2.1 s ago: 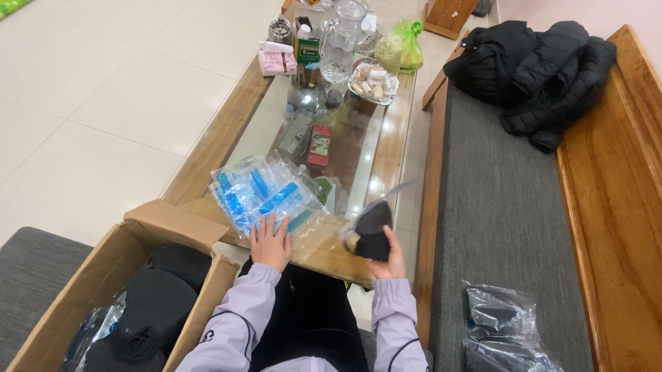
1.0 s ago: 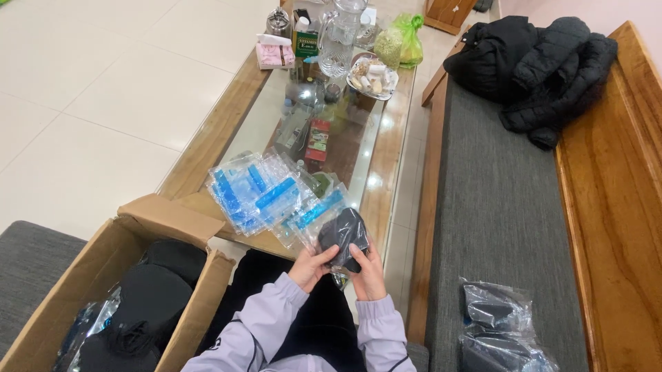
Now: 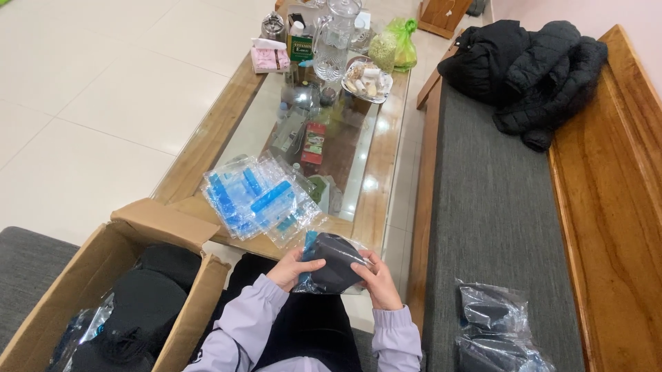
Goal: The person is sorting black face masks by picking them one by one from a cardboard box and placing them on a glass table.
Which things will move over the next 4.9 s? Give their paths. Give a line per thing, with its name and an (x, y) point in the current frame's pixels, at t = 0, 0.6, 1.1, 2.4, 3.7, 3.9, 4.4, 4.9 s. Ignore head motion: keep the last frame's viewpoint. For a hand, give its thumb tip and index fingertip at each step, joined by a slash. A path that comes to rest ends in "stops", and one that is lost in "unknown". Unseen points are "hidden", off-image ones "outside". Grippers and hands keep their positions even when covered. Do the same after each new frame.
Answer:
clear plastic bag of black masks: (331, 263) (329, 266) (331, 274) (344, 248) (424, 278) (449, 335) outside outside
left hand: (324, 262)/(327, 253) (323, 262)/(324, 253) (328, 269)/(332, 255) (328, 253)/(331, 231) (314, 286)/(316, 281) (304, 302)/(307, 304) (303, 296)/(306, 295) (300, 299)/(304, 299)
right hand: (353, 263)/(357, 256) (348, 270)/(348, 246) (349, 266)/(349, 249) (350, 265)/(357, 243) (424, 285)/(434, 283) (450, 343)/(462, 349) outside (462, 350)/(469, 337)

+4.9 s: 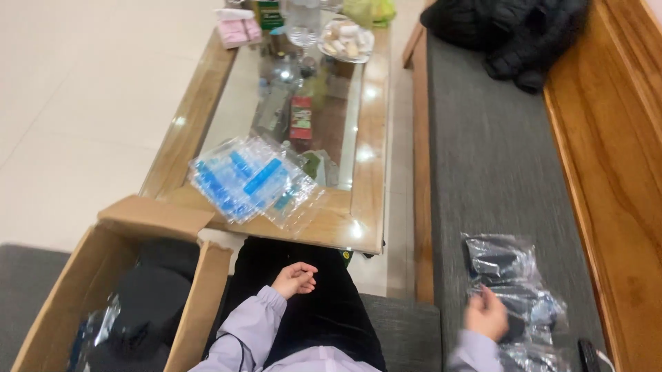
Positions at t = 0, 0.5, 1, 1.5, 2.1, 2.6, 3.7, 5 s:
stack of black face masks: (148, 307) (148, 307) (148, 307) (160, 295) (163, 299) (146, 306) (176, 299) (324, 224)
left hand: (313, 272)/(317, 272) (224, 314)/(227, 295) (142, 297)/(114, 285) (156, 278)/(127, 276) (160, 286)/(133, 277) (152, 304)/(129, 292) (151, 330)/(176, 285) (324, 234)/(324, 206)
right hand: (478, 298)/(484, 285) (296, 268)/(289, 265) (305, 269)/(299, 264) (306, 263)/(300, 259) (307, 265)/(301, 261) (293, 265)/(287, 264) (212, 318)/(213, 264) (331, 229)/(333, 213)

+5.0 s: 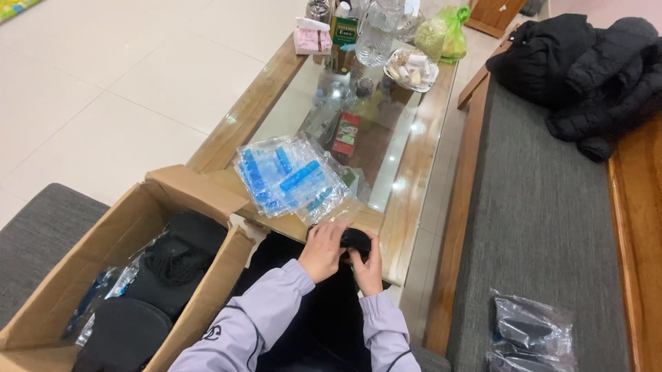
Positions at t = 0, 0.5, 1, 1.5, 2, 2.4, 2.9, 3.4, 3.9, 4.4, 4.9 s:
stack of black face masks: (346, 240) (326, 237) (312, 245) (309, 245) (309, 246) (308, 247) (296, 251) (292, 255) stops
black face mask: hidden hidden hidden hidden hidden (330, 249) (377, 237) (379, 234) (381, 241) (381, 241) (378, 233)
left hand: (344, 249)/(351, 221) (335, 267)/(338, 251) (322, 256)/(322, 247) (320, 258)/(319, 246) (320, 260)/(319, 251) (324, 262)/(311, 245) (308, 266)/(299, 247) (302, 270)/(295, 252) stops
right hand: (352, 246)/(358, 231) (340, 248)/(350, 231) (330, 260)/(350, 238) (330, 262)/(347, 240) (330, 261)/(328, 258) (351, 254)/(351, 248) (390, 249)/(399, 245) (367, 242)/(379, 229) (332, 223)/(328, 217) (316, 206)/(303, 199) (360, 241)/(369, 224)

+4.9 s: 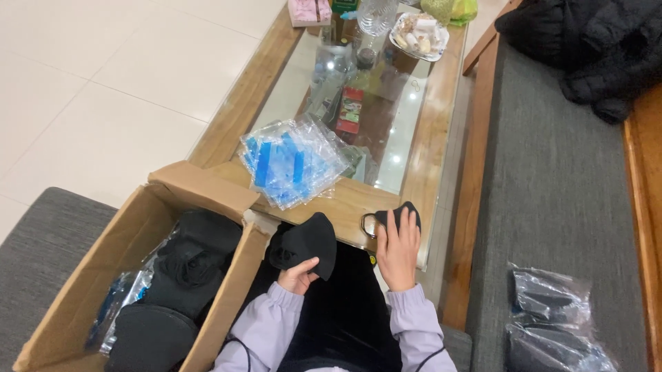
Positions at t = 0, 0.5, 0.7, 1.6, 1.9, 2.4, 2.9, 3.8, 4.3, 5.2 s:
stack of black face masks: (304, 246) (314, 247) (326, 248) (328, 246) (329, 234) (326, 235) (312, 245) (315, 245) (320, 249) (316, 246)
black face mask: hidden hidden hidden hidden (345, 235) (379, 241) (401, 223) stops
left hand: (317, 262)/(308, 243) (327, 265)/(317, 245) (340, 264)/(337, 247) (344, 259)/(336, 242) (350, 247)/(331, 234) (345, 252)/(334, 236) (326, 261)/(315, 240) (328, 260)/(319, 242) stops
right hand: (382, 229)/(390, 211) (390, 237)/(400, 219) (364, 253)/(373, 228) (353, 256)/(365, 232) (355, 250)/(358, 248) (388, 251)/(391, 248) (414, 239)/(421, 237) (365, 248)/(375, 235) (339, 258)/(353, 230) (339, 260)/(336, 256)

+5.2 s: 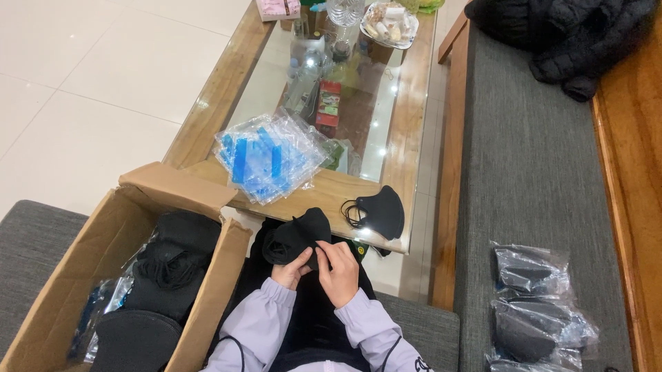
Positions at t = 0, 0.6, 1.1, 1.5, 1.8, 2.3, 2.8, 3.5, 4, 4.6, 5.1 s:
black face mask: (310, 236) (378, 211) (383, 211) (379, 209) (379, 208) (382, 209) (382, 209) (382, 209) (382, 209) (382, 209) hidden
black face mask: hidden hidden hidden hidden hidden hidden hidden hidden hidden (313, 231) (383, 209)
left hand: (314, 248)/(304, 237) (312, 253)/(300, 236) (310, 252)/(299, 235) (318, 243)/(304, 226) (311, 240)/(300, 223) (310, 239)/(298, 223) (309, 240)/(298, 223) (312, 247)/(309, 233) (322, 251)/(313, 236) (315, 246)/(305, 230) (309, 244)/(299, 228)
right hand: (319, 249)/(316, 245) (389, 224)/(392, 224) (395, 223)/(403, 219) (392, 222)/(403, 211) (378, 229)/(381, 213) (377, 228)/(382, 212) (373, 230)/(383, 212) (320, 238)/(334, 211) (319, 225)/(322, 226) (327, 241)/(325, 235) (394, 227)/(394, 223)

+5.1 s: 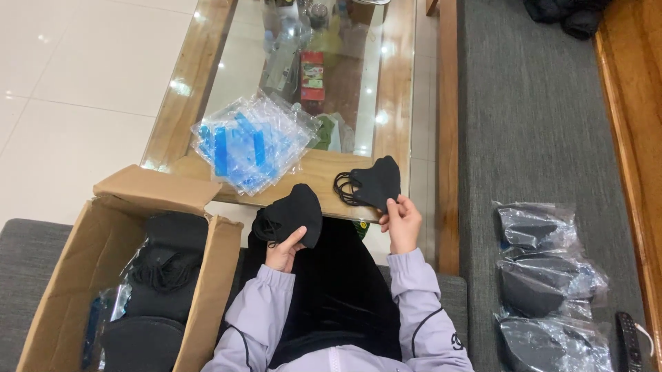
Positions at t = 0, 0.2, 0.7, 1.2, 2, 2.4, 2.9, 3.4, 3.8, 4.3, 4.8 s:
stack of black face masks: (289, 218) (288, 219) (289, 217) (288, 218) (302, 223) (302, 232) (292, 220) stops
black face mask: hidden hidden hidden hidden hidden hidden (307, 219) (316, 223) (380, 185) stops
left hand: (305, 229)/(292, 213) (305, 229)/(292, 213) (307, 228)/(292, 213) (306, 227)/(291, 212) (317, 234)/(305, 219) (323, 236)/(314, 227) (306, 230)/(302, 221) (313, 230)/(300, 215) (305, 229)/(292, 214) stops
right hand: (390, 201)/(390, 197) (392, 201)/(400, 193) (384, 198)/(389, 189) (383, 199)/(388, 189) (337, 208)/(342, 187) (321, 214)/(318, 200) (312, 232)/(312, 224) (337, 217)/(337, 208) (391, 200)/(397, 196) (391, 201)/(403, 186) (384, 199)/(389, 184)

